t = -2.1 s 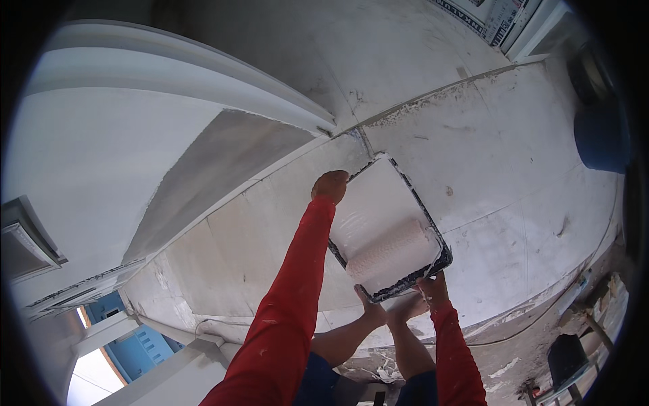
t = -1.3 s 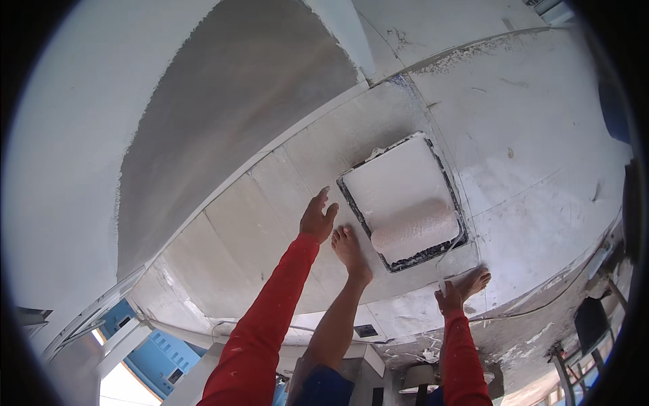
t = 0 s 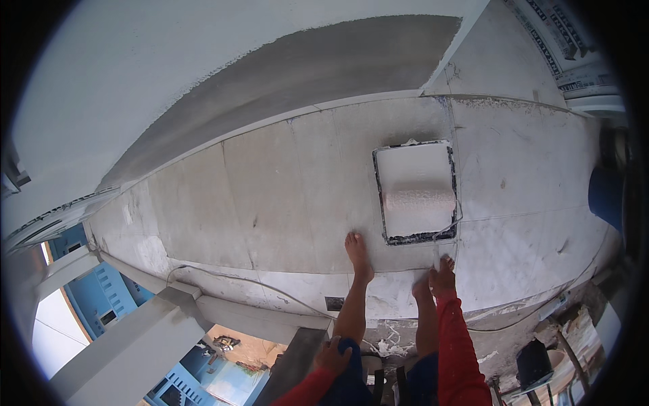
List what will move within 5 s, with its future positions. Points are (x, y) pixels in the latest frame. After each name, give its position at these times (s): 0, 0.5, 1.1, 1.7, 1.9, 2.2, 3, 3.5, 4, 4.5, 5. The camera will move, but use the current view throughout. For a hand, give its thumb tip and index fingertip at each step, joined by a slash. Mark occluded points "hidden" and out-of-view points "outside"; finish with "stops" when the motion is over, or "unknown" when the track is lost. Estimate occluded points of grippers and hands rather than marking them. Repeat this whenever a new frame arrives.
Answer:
pink paint roller: (419, 201) (418, 216) (418, 208) (419, 222) (420, 208) (420, 190) (425, 197) (422, 201) (419, 224) stops
right hand: (432, 273)/(439, 264) (434, 280)/(442, 270) (431, 274)/(440, 263) (430, 285)/(437, 278) (431, 271)/(441, 260) (434, 261)/(438, 258) (434, 267)/(443, 255) (431, 269)/(440, 258) (433, 288)/(438, 279) (433, 288)/(440, 277) (434, 282)/(441, 274)

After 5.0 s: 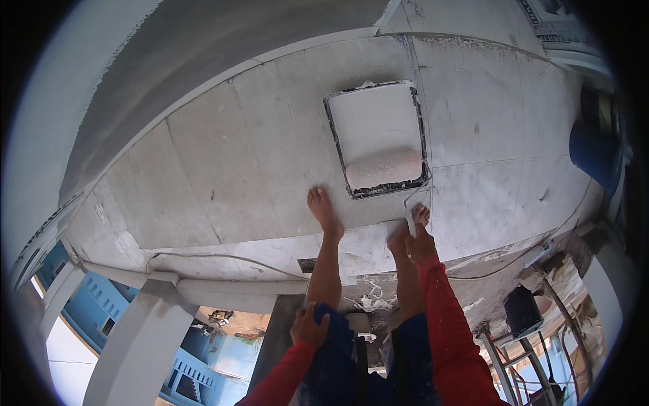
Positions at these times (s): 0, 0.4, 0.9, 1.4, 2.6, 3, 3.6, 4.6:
pink paint roller: (383, 171) (383, 168) (376, 152) (377, 173) (378, 150) (376, 146) (385, 173) (352, 55)
right hand: (407, 235)/(413, 225) (409, 230)/(415, 220) (407, 220)/(417, 210) (391, 261)/(401, 241) (388, 236)/(396, 218) (388, 236)/(397, 217) (387, 251)/(397, 234) (383, 120)/(387, 130)

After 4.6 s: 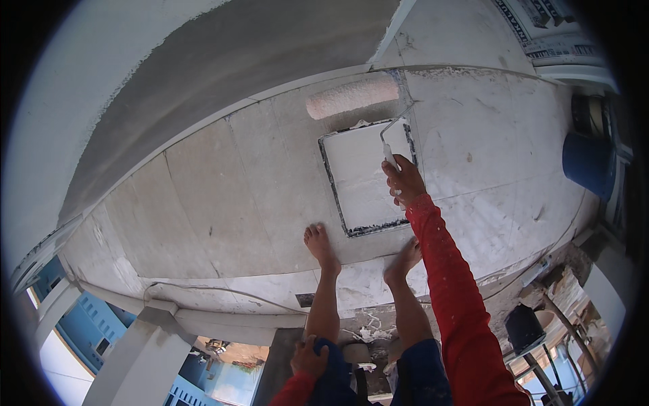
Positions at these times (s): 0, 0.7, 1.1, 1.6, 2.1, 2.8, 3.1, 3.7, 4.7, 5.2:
pink paint roller: (353, 96) (341, 60) (338, 12) (319, 91) (276, 95) (204, 40) (236, 111) (214, 117) (202, 151) (171, 141)
left hand: (327, 348)/(313, 336) (328, 345)/(315, 334) (328, 345)/(316, 334) (326, 345)/(316, 335) (316, 344)/(307, 332) (312, 345)/(302, 333) (273, 349)/(261, 337) (242, 337)/(236, 329) (233, 339)/(231, 329) (229, 333)/(227, 325)
right hand: (382, 163)/(386, 172) (389, 150)/(389, 150) (425, 179)/(423, 157) (378, 224)/(382, 202) (303, 145)/(308, 149) (281, 232)/(295, 196) (285, 229)/(294, 212) (241, 170)/(249, 174) (223, 214)/(231, 214) (192, 189)/(197, 189)

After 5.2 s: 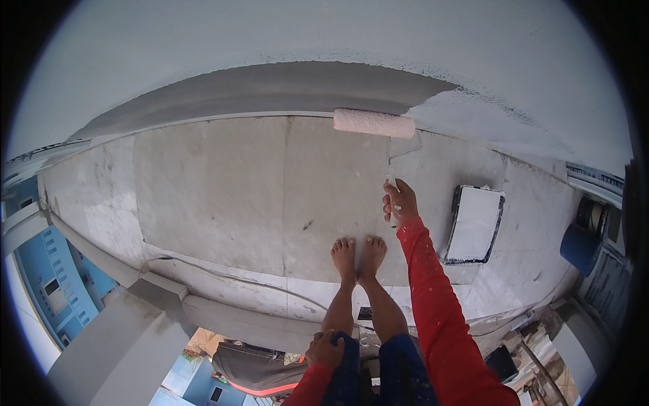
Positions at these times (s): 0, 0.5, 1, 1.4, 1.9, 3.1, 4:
pink paint roller: (374, 123) (420, 92) (341, 147) (312, 120) (295, 82) (472, 264) (456, 258)
left hand: (341, 339)/(332, 330) (305, 339)/(292, 326) (282, 336)/(273, 326) (271, 330)/(264, 321) (263, 321)/(258, 311) (383, 337)/(367, 321) (478, 140)/(476, 138)
right hand: (384, 184)/(384, 186) (427, 261)/(427, 238) (350, 211)/(350, 211) (319, 173)/(320, 175) (301, 242)/(313, 219) (475, 305)/(472, 308) (463, 306)/(460, 304)

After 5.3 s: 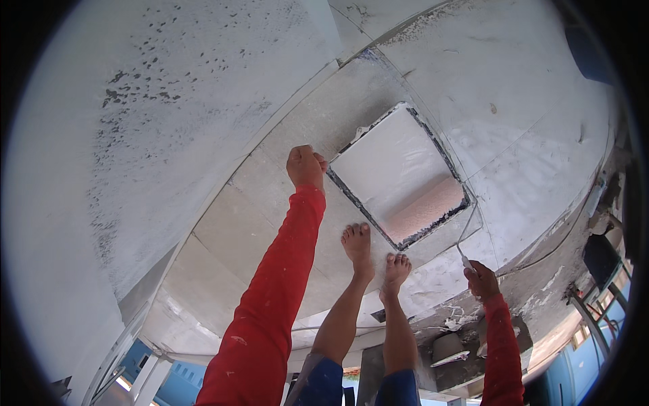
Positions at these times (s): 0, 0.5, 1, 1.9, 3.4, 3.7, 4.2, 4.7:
pink paint roller: (424, 209) (424, 210) (424, 208) (410, 195) (411, 196) (412, 194) (409, 193) (425, 213)
left hand: (304, 144)/(306, 147) (310, 355)/(310, 354) (366, 366)/(359, 361) (369, 361)/(363, 358) stops
right hand: (464, 269)/(463, 263) (464, 265)/(463, 263) (463, 259)/(462, 260) (455, 252)/(455, 256) (454, 256)/(454, 260) (453, 255)/(453, 259) (454, 251)/(454, 255) (461, 263)/(462, 269)

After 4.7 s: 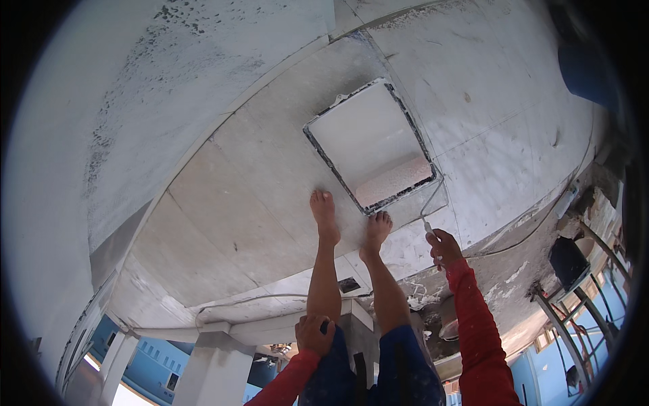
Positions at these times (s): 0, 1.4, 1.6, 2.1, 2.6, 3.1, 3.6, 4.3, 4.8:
pink paint roller: (392, 182) (390, 178) (383, 167) (382, 164) (378, 154) (385, 169) (303, 204) (168, 255) (154, 221)
left hand: (332, 324)/(328, 322) (330, 324)/(326, 320) (331, 324)/(326, 321) (308, 357)/(305, 365) (337, 350)/(306, 349) (336, 350)/(311, 348) (314, 357)/(303, 358) (271, 349)/(281, 348) (226, 347)/(229, 346)
right hand: (425, 231)/(425, 237) (425, 231)/(427, 238) (418, 218)/(420, 227) (418, 218)/(420, 226) (415, 213)/(417, 221) (419, 226)/(419, 232) (362, 274)/(367, 276) (201, 291)/(205, 288) (177, 249)/(181, 248)

